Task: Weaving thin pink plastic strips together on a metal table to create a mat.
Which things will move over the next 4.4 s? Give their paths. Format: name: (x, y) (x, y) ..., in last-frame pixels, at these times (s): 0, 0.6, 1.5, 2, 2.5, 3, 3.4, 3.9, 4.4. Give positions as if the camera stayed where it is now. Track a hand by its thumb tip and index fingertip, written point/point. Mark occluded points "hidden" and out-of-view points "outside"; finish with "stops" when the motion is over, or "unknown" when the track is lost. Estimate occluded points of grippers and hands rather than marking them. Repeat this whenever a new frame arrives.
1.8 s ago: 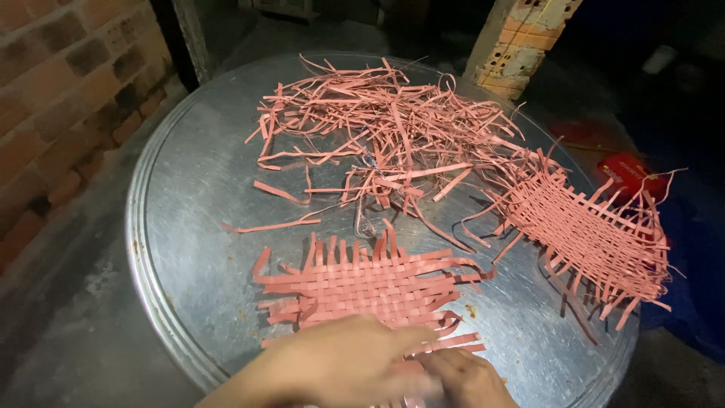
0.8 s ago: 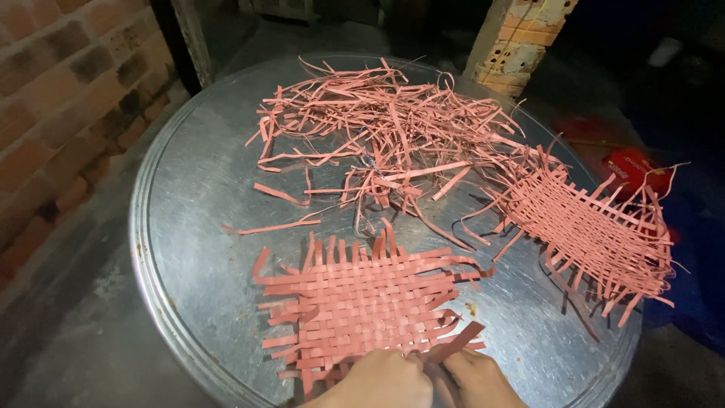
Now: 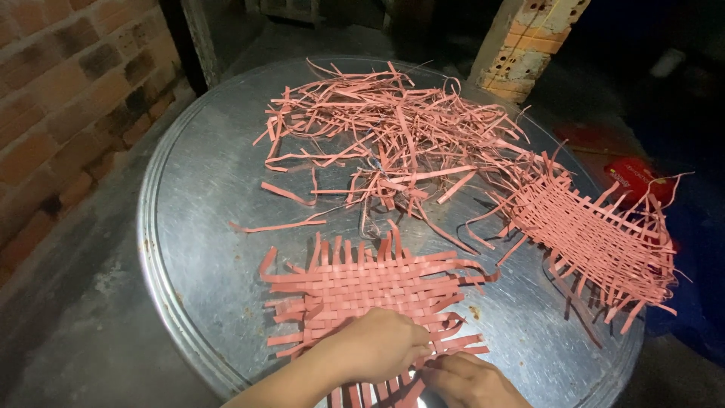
left hand: (421, 347)/(407, 359) (406, 394)/(400, 383) (400, 381)/(396, 373) (407, 377)/(398, 372) (402, 384)/(397, 375) (397, 376)/(392, 367) (378, 374)/(378, 366) (377, 383)/(379, 367) (368, 348)/(386, 347)
right hand: (433, 386)/(421, 377) (434, 376)/(436, 376) (455, 371)/(441, 357) (450, 370)/(440, 352) (447, 365)/(439, 352) (439, 366)/(430, 358) (402, 371)/(397, 369) (391, 381)/(388, 372) (408, 375)/(400, 363)

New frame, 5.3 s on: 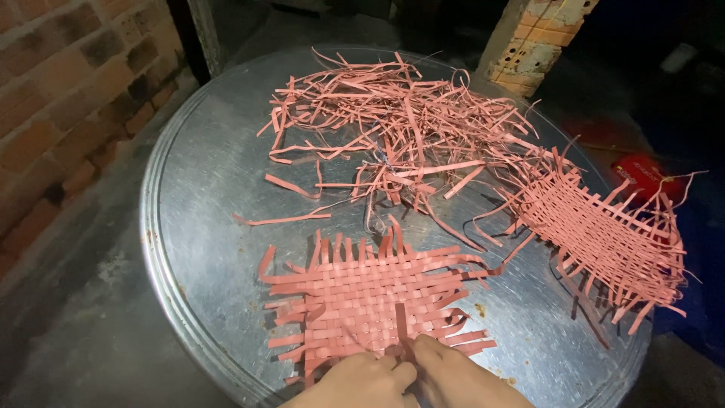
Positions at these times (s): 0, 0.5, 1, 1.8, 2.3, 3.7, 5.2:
left hand: (397, 401)/(388, 398) (398, 405)/(407, 396) (389, 356)/(386, 370) (395, 391)/(387, 388) (373, 389)/(377, 374) (340, 384)/(350, 380) (364, 405)/(377, 395)
right hand: (416, 381)/(409, 369) (418, 382)/(413, 378) (420, 373)/(404, 355) (407, 378)/(404, 379) (414, 378)/(400, 375) (376, 388)/(358, 378) (387, 379)/(395, 393)

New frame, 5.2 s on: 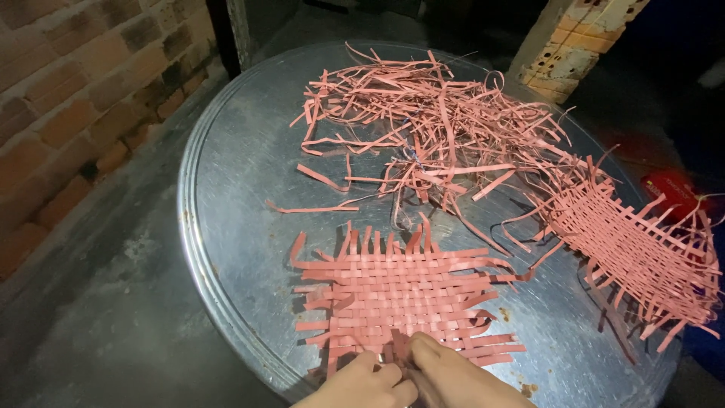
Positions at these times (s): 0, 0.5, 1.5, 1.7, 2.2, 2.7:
left hand: (383, 398)/(397, 390) (394, 402)/(394, 400) (412, 371)/(398, 370) (392, 393)/(386, 378) (381, 378)/(380, 366) (389, 371)/(386, 363)
right hand: (412, 373)/(420, 388) (420, 366)/(423, 380) (399, 384)/(399, 374) (409, 388)/(395, 379) (421, 384)/(400, 367) (439, 365)/(431, 353)

